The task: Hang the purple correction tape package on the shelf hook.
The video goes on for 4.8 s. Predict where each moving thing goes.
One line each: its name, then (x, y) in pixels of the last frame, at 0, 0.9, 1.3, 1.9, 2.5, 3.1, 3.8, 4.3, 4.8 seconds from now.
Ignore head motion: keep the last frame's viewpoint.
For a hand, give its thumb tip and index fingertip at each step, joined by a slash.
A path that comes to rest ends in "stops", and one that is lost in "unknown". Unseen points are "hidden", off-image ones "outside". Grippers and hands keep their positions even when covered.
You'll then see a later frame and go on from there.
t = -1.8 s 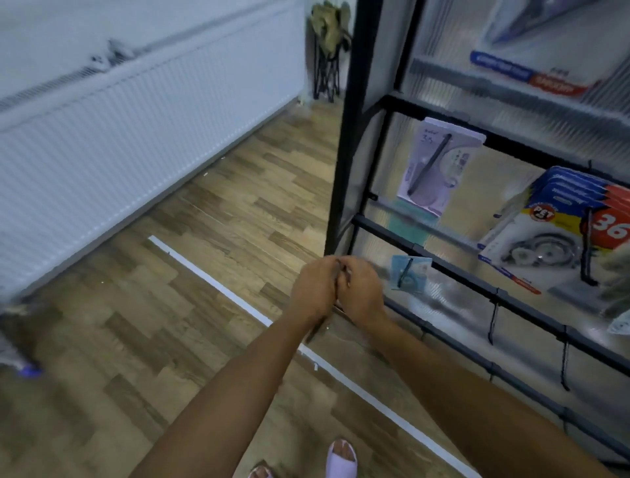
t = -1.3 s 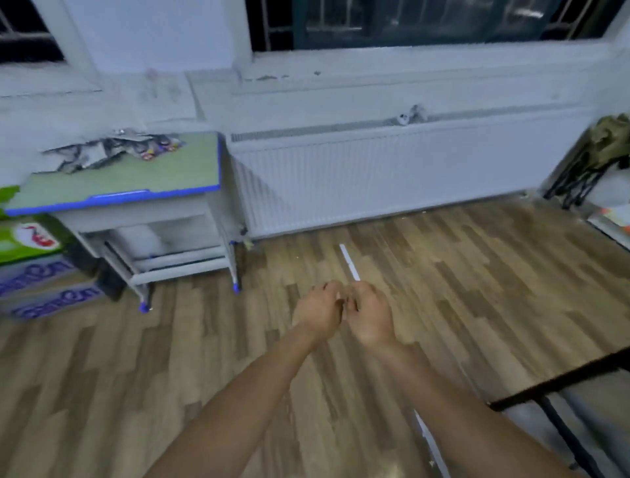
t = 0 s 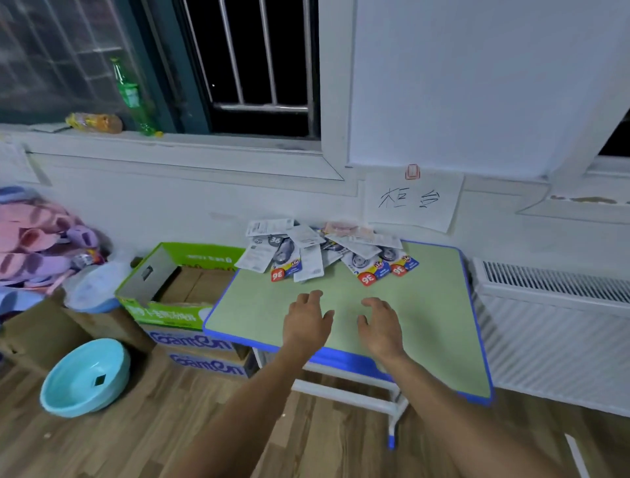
purple correction tape package: (352, 245) (354, 228) (367, 223) (389, 253) (536, 368) hidden hidden hidden hidden
purple correction tape package: (382, 239) (379, 227) (384, 222) (425, 250) (615, 419) hidden hidden hidden hidden
left hand: (330, 309)/(318, 290) (347, 249)/(353, 241) (356, 233)/(361, 228) (382, 246)/(382, 255) (520, 352)/(518, 357) unknown
right hand: (362, 315)/(364, 302) (383, 252)/(387, 233) (395, 233)/(389, 233) (441, 276)/(439, 281) (607, 445)/(601, 445) unknown

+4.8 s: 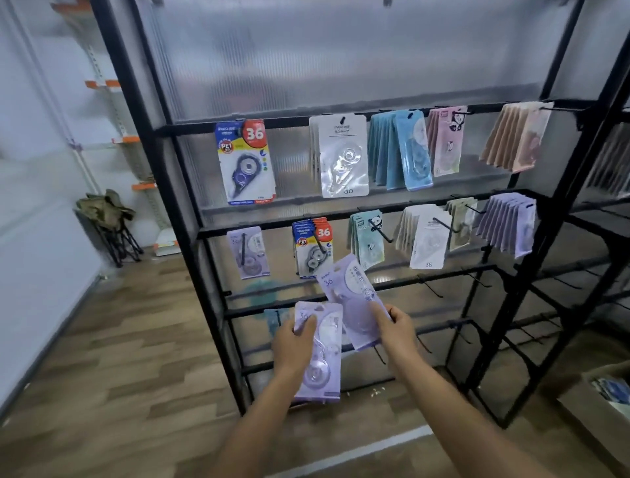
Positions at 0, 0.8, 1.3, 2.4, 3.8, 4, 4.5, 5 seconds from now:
purple correction tape package: (319, 352) (252, 305) (248, 284) (248, 245) (248, 245) (248, 245) hidden hidden
purple correction tape package: (353, 301) (288, 277) (279, 279) (254, 282) (247, 256) (248, 256) (248, 256) hidden
left hand: (313, 317)/(313, 321) (234, 274)/(240, 278) (236, 258)/(241, 264) (237, 253)/(239, 251) (237, 236)/(229, 235) (234, 247)/(223, 247) (214, 337)/(213, 336) outside
right hand: (367, 302)/(370, 319) (304, 279)/(301, 286) (295, 281)/(291, 288) (276, 295)/(266, 298) (264, 270)/(263, 277) (267, 278)/(266, 285) (243, 345)/(245, 359) outside

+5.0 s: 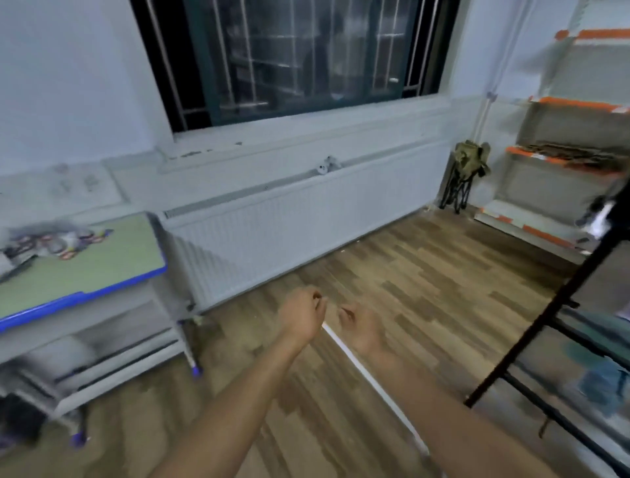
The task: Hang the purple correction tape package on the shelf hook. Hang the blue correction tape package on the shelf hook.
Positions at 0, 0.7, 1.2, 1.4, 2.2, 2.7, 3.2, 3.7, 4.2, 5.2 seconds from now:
blue, red and white correction tape package: hidden (55, 249) (55, 249) (55, 249) (54, 247) (70, 246) (72, 246) (85, 250) (83, 252) (198, 237)
blue, red and white correction tape package: hidden (84, 236) (84, 236) (84, 236) (80, 237) (103, 240) (112, 231) (99, 239) (113, 247) (218, 248)
left hand: (323, 294)/(323, 295) (57, 290)/(49, 286) (37, 256)/(21, 260) (40, 252)/(22, 256) (62, 254)/(35, 253) (64, 258)/(58, 248) (95, 256)/(101, 245) (79, 251)/(75, 260) (90, 251)/(75, 252) (192, 233)/(195, 226)
right hand: (341, 312)/(335, 318) (88, 293)/(88, 296) (70, 256)/(73, 256) (73, 246)/(79, 243) (80, 241)/(100, 229) (95, 253)/(112, 246) (88, 237)/(76, 236) (101, 239)/(107, 237) (103, 249)/(126, 235) (211, 251)/(232, 239)

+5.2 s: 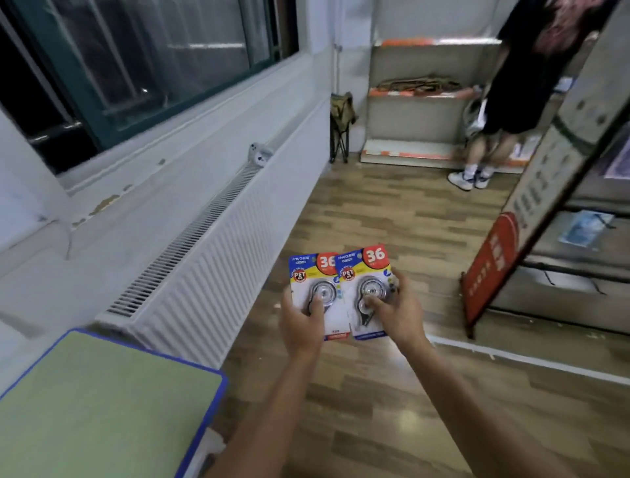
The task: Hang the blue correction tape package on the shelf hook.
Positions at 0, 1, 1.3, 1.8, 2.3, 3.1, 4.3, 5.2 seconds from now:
blue, red and white correction tape package: (318, 295) outside outside outside outside outside outside outside
blue, red and white correction tape package: (368, 292) outside outside outside outside outside outside outside
left hand: (317, 293)/(296, 285) outside/(609, 228) outside outside outside outside outside outside
right hand: (366, 300)/(382, 271) outside outside outside outside outside outside outside

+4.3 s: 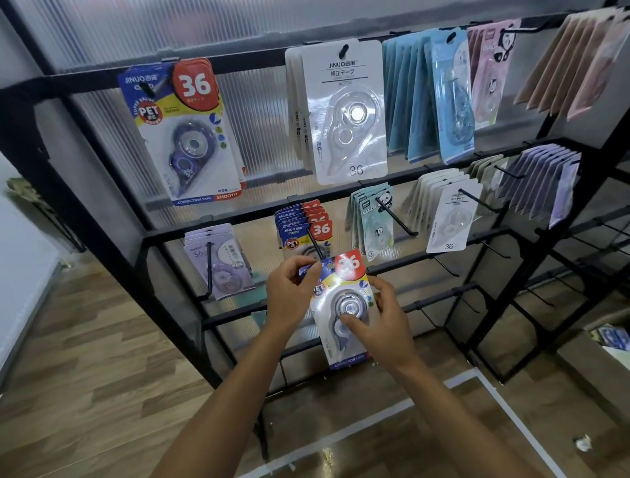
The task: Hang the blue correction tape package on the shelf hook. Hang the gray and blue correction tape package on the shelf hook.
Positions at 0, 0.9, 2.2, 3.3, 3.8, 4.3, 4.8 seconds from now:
blue, red and white correction tape package: (345, 309) (338, 302) (316, 257) stops
left hand: (317, 264)/(319, 264) (321, 257)/(321, 251) (234, 376)/(227, 357) unknown
right hand: (342, 317)/(361, 282) (334, 310)/(353, 280) (253, 371)/(265, 345) unknown

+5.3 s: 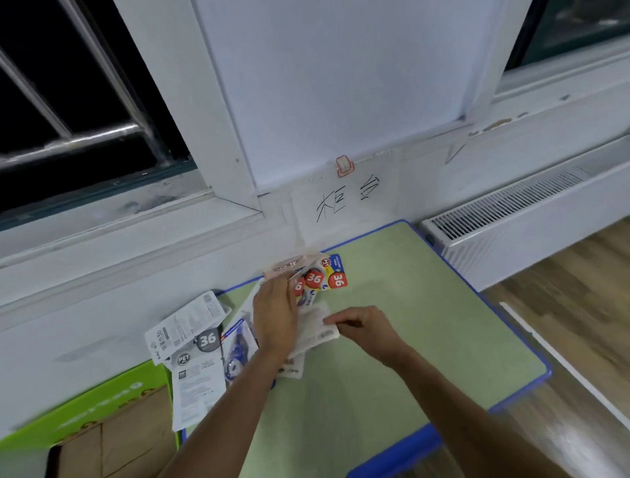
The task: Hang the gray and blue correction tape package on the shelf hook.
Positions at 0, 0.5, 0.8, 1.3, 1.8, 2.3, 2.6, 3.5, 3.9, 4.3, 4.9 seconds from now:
light blue correction tape package: (313, 330) (512, 352) outside outside hidden hidden hidden hidden hidden outside hidden
gray correction tape package: (293, 271) (463, 302) outside outside hidden hidden hidden hidden hidden hidden hidden
left hand: (287, 281)/(290, 282) (442, 279)/(445, 296) outside outside unknown
right hand: (337, 329)/(327, 323) (539, 323)/(527, 334) outside unknown

